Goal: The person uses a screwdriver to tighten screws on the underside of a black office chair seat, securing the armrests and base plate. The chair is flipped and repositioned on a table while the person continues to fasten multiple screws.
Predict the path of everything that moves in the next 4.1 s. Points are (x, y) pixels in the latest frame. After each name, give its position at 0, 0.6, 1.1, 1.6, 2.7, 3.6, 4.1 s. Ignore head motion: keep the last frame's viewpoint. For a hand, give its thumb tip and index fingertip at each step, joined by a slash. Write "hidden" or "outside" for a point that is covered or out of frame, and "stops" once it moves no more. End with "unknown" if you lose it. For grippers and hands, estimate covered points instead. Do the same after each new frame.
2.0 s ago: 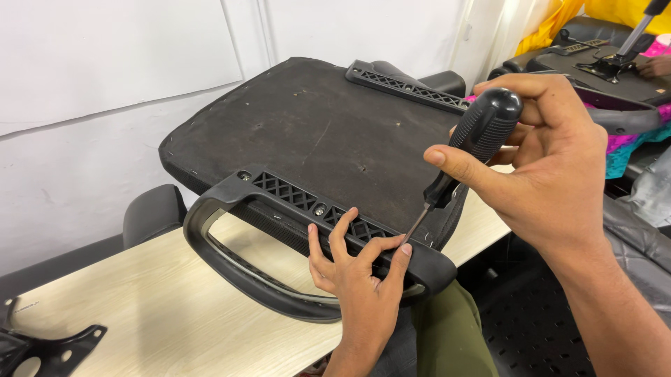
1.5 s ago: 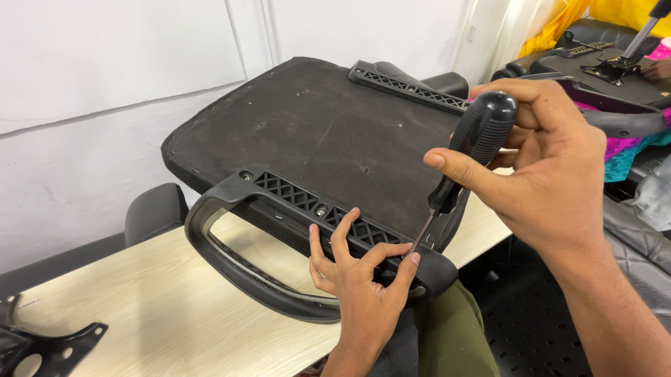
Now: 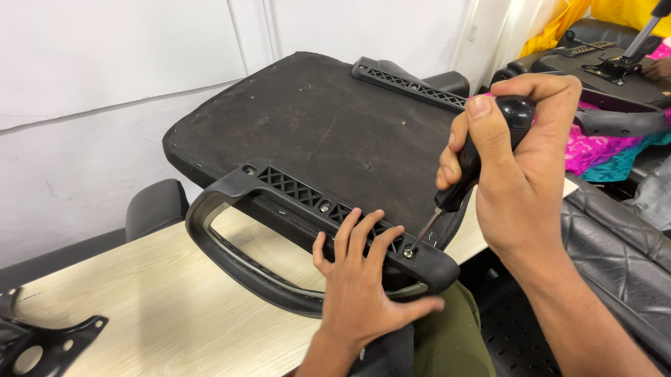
black-handled screwdriver: (470, 168) (474, 179) (483, 180) (465, 179) (457, 168) stops
left hand: (439, 302)/(397, 233) (428, 312)/(390, 228) (379, 228)/(349, 241) (378, 228)/(347, 241) stops
right hand: (479, 101)/(506, 95) (513, 116)/(507, 115) (542, 117)/(531, 117) (525, 93)/(492, 115) (538, 87)/(460, 115) (549, 84)/(458, 126) (541, 93)/(459, 111)

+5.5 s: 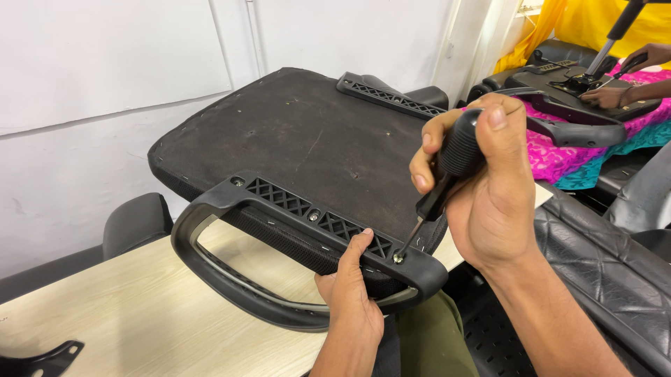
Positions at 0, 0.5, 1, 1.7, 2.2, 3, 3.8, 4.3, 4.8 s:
right hand: (500, 106)/(473, 119) (518, 104)/(443, 132) (503, 101)/(448, 118) (515, 94)/(431, 126) (501, 98)/(428, 121) (475, 101)/(447, 117) (499, 100)/(426, 118) (514, 98)/(437, 121) (519, 104)/(441, 127)

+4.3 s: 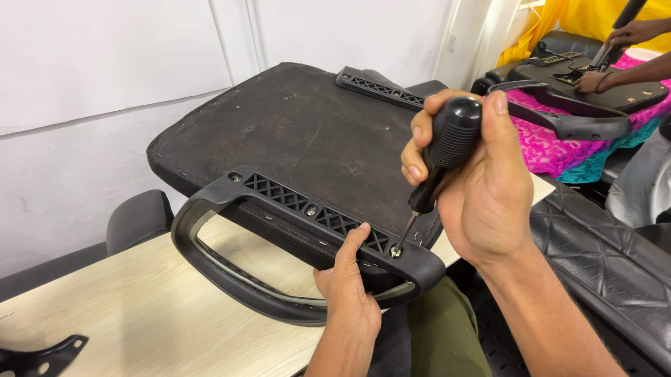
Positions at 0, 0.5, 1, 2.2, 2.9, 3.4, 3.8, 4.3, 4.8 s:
black-handled screwdriver: (437, 171) (437, 175) (445, 176) (447, 174) (446, 170) (444, 168) (435, 167) (420, 169) (425, 170)
small silver screw: (395, 251) (396, 251) (398, 251) (396, 255) (395, 251) (391, 249) (381, 247) (373, 240) (376, 240)
right hand: (505, 91)/(430, 116) (510, 97)/(433, 121) (516, 104)/(459, 113) (523, 96)/(456, 106) (522, 95)/(454, 113) (529, 96)/(461, 106) (513, 102)/(451, 112) (488, 100)/(444, 104) (495, 107)/(454, 105)

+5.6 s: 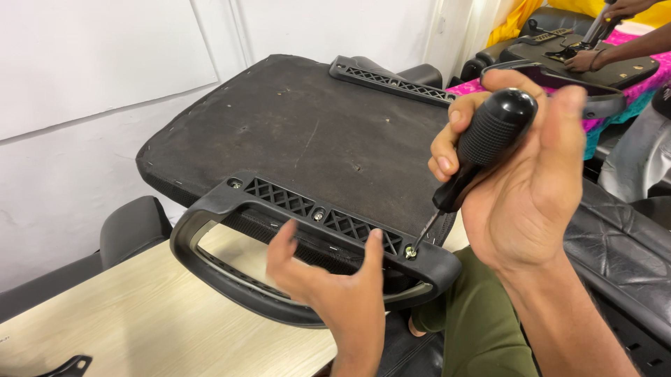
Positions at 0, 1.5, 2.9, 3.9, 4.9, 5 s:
black-handled screwdriver: (469, 170) (445, 165) stops
left hand: (376, 231)/(295, 220) (423, 212)/(431, 197) (425, 214)/(433, 201) (426, 219)/(431, 205) (437, 219)/(437, 206) (439, 245)/(429, 230)
right hand: (584, 96)/(490, 103) (514, 111)/(464, 95) (514, 104)/(450, 89) (521, 101)/(458, 87) (514, 98)/(465, 88) (523, 100)/(471, 85)

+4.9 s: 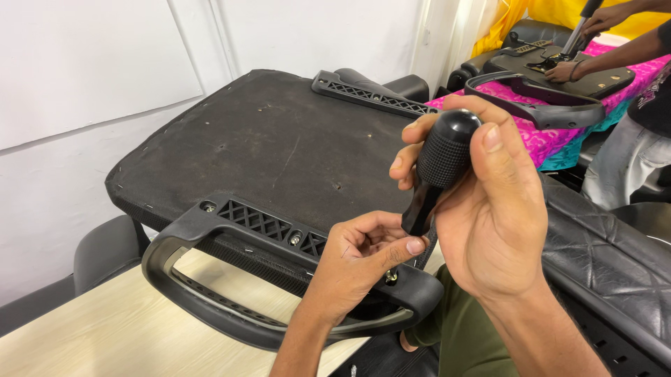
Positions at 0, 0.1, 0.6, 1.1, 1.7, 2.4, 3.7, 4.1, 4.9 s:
black-handled screwdriver: (430, 192) (431, 189) (436, 191) (436, 193) (437, 193) (439, 193) (442, 192) (441, 187) (446, 190)
left hand: (423, 242)/(423, 227) (426, 269)/(416, 252) (394, 282)/(386, 274) (394, 283)/(387, 273) (396, 285)/(388, 274) stops
right hand: (496, 125)/(446, 111) (506, 127)/(453, 107) (492, 136)/(447, 106) (495, 134)/(460, 111) (504, 129)/(461, 122) (536, 118)/(446, 117) (541, 116)/(444, 119) (511, 118)/(455, 111) (523, 119)/(469, 127)

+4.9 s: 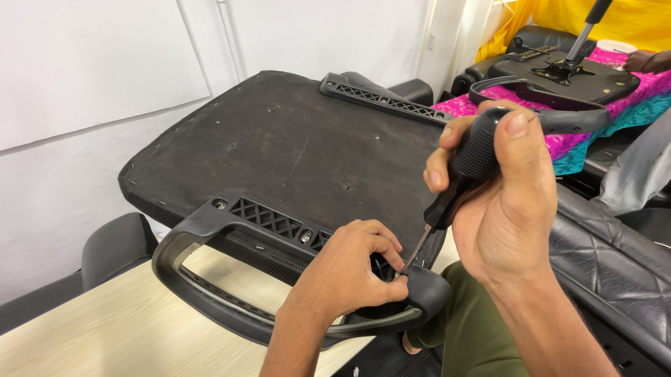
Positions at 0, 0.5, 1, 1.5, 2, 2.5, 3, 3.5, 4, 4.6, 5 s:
black-handled screwdriver: (456, 188) (452, 185) (448, 188) (442, 194) (444, 188) (442, 192) (442, 189) (445, 193) (450, 195) (448, 189) (445, 188)
right hand: (534, 119)/(480, 127) (528, 116)/(466, 128) (537, 115)/(459, 121) (526, 121)/(442, 131) (527, 116)/(441, 124) (537, 112)/(439, 132) (538, 114)/(439, 125) (523, 117)/(450, 121) (518, 131)/(458, 128) (540, 117)/(452, 141) (533, 119)/(451, 132)

